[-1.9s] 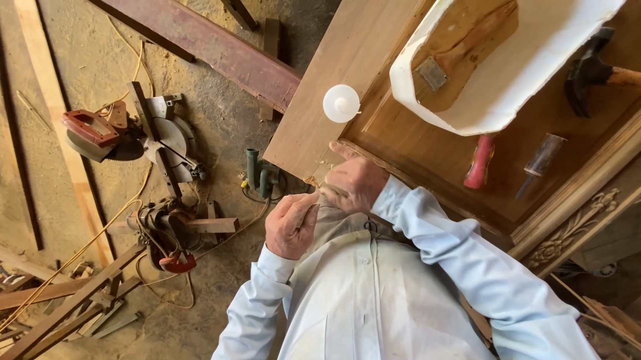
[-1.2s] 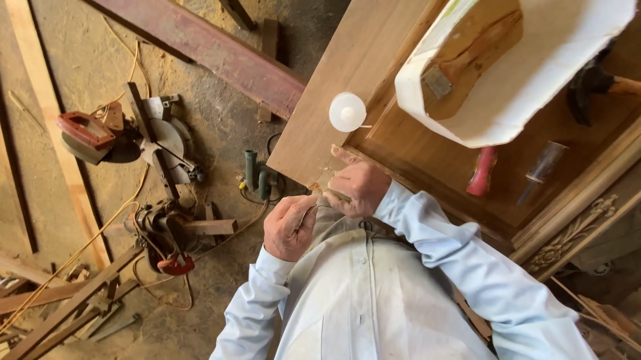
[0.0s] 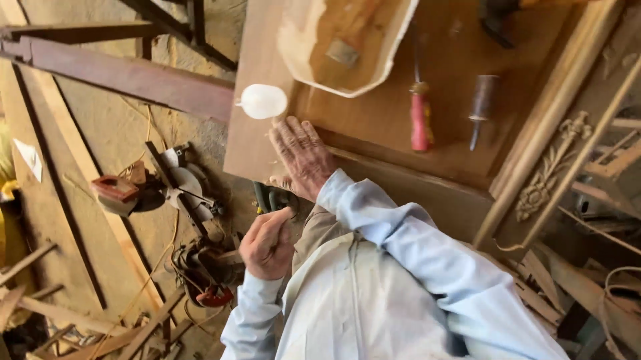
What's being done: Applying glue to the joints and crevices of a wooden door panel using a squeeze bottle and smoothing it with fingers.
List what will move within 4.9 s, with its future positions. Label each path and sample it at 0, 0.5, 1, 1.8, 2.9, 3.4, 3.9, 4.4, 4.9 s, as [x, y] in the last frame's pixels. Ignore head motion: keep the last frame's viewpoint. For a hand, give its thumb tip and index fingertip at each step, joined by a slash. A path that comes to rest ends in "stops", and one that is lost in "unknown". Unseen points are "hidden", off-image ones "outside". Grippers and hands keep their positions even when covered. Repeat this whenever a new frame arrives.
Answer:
left hand: [285, 220]/[289, 211] [349, 224]/[356, 218] [502, 259]/[494, 243] [413, 213]/[394, 216] [511, 267]/[490, 246] [453, 289]/[437, 274] [299, 285]/[291, 279] [316, 272]/[310, 263] [325, 263]/[317, 255]
right hand: [270, 182]/[268, 136] [391, 218]/[416, 173] [530, 238]/[548, 218] [521, 229]/[531, 217] [522, 228]/[533, 217] [484, 242]/[481, 238] [269, 198]/[281, 187] [309, 184]/[334, 187] [384, 196]/[406, 212]

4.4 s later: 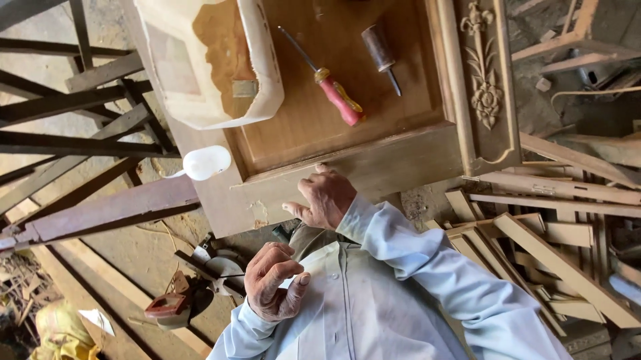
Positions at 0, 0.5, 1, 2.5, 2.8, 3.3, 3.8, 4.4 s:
left hand: [302, 276]/[300, 272] [311, 264]/[305, 262] [314, 251]/[309, 251] [304, 237]/[300, 240] [289, 248]/[285, 251] [274, 259]/[273, 260] [272, 260]/[269, 261] [281, 262]/[278, 262]
right hand: [285, 206]/[310, 196] [348, 178]/[381, 180] [400, 142]/[422, 162] [348, 199]/[375, 176] [257, 215]/[275, 216] [252, 237]/[230, 198] [323, 205]/[332, 162] [348, 183]/[350, 169]

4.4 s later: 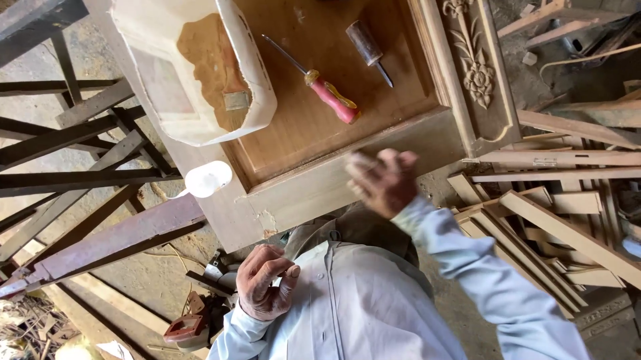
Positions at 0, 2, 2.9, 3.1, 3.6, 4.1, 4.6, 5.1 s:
short chisel with brown wooden handle: [368, 48] [368, 48] [368, 48] [368, 48] [368, 48] [368, 48] [366, 40] [415, 136]
left hand: [294, 267]/[291, 268] [317, 242]/[312, 246] [317, 238]/[310, 243] [335, 227]/[330, 234] [483, 141]/[474, 148] [438, 142]/[432, 151] [358, 177]/[357, 179] [436, 124]/[426, 123]
right hand: [350, 180]/[350, 166] [374, 158]/[371, 180] [404, 146]/[433, 149] [407, 156]/[432, 159] [489, 81]/[494, 82] [473, 68]/[476, 67] [357, 52]/[355, 35] [417, 93]/[406, 77]

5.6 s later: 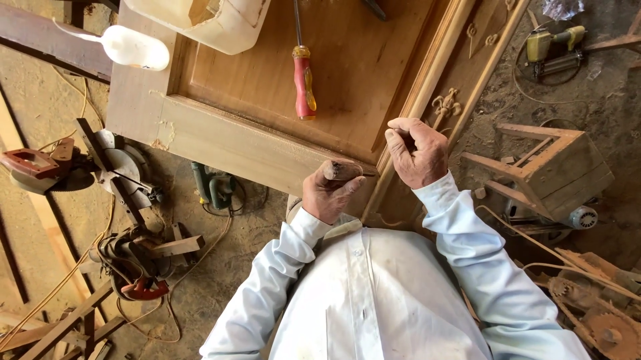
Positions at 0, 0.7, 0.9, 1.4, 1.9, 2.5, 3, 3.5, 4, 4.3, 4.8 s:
short chisel with brown wooden handle: [345, 171] [210, 137] [277, 164] [253, 143] [122, 101] [34, 137] [70, 151] [80, 162] [82, 173] [73, 176] [58, 166]
left hand: [362, 177]/[354, 170] [239, 136]/[228, 132] [290, 165]/[280, 161] [268, 144]/[262, 138] [143, 100]/[129, 95] [58, 134]/[56, 137] [94, 151]/[82, 149] [103, 161]/[89, 156] [105, 172]/[91, 165] [100, 175]/[85, 169] [80, 167]/[76, 164]
right hand: [389, 128]/[390, 124] [390, 126]/[389, 125] [390, 126]/[389, 124] [394, 129]/[394, 128] [328, 177]/[326, 169] [196, 176]/[189, 136] [279, 200]/[293, 161] [190, 172]/[186, 124] [192, 169]/[186, 124] [152, 152]/[149, 104] [177, 177]/[176, 130]

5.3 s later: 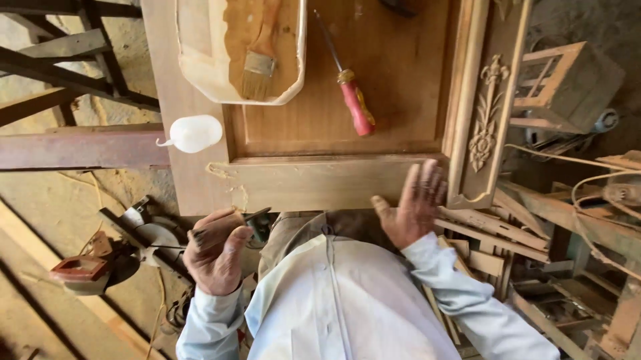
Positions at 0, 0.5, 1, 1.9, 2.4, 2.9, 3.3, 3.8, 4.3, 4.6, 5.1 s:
short chisel with brown wooden handle: [223, 228] [212, 248] [189, 290] [184, 292] [184, 290] [180, 297] [185, 300] [185, 297] [324, 210] [363, 151] [405, 87]
left hand: [245, 231]/[236, 226] [235, 249]/[225, 239] [211, 287]/[196, 275] [207, 286]/[197, 285] [207, 285]/[193, 280] [203, 294]/[186, 280] [210, 295]/[197, 288] [200, 299]/[189, 279] [334, 205]/[334, 185] [420, 114]/[422, 103] [340, 198]/[350, 185]
right hand: [368, 199]/[407, 164] [283, 234]/[289, 180] [328, 222]/[297, 194] [237, 234]/[206, 202] [232, 235]/[196, 200] [233, 239]/[200, 209] [235, 242]/[207, 209] [240, 240]/[211, 191] [337, 222]/[334, 183] [352, 212]/[356, 179] [398, 208]/[401, 175]

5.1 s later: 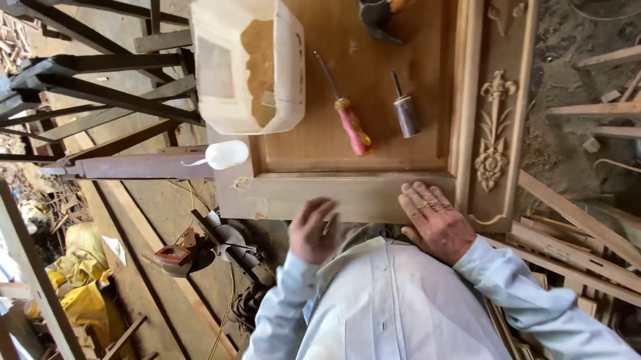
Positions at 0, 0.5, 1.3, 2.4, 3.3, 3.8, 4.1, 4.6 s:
white squeeze glue bottle: [226, 154] [226, 154] [221, 151] [403, 237] [395, 236] [383, 238] [373, 240] [359, 241]
left hand: [331, 211]/[338, 200] [208, 217]/[199, 209] [246, 151]/[212, 136] [419, 246]/[404, 218] [407, 243]/[393, 217] [394, 244]/[380, 219] [385, 244]/[369, 221] [371, 245]/[354, 223]
right hand: [397, 226]/[398, 194] [307, 219]/[299, 190] [401, 211]/[411, 186] [481, 173]/[507, 140] stops

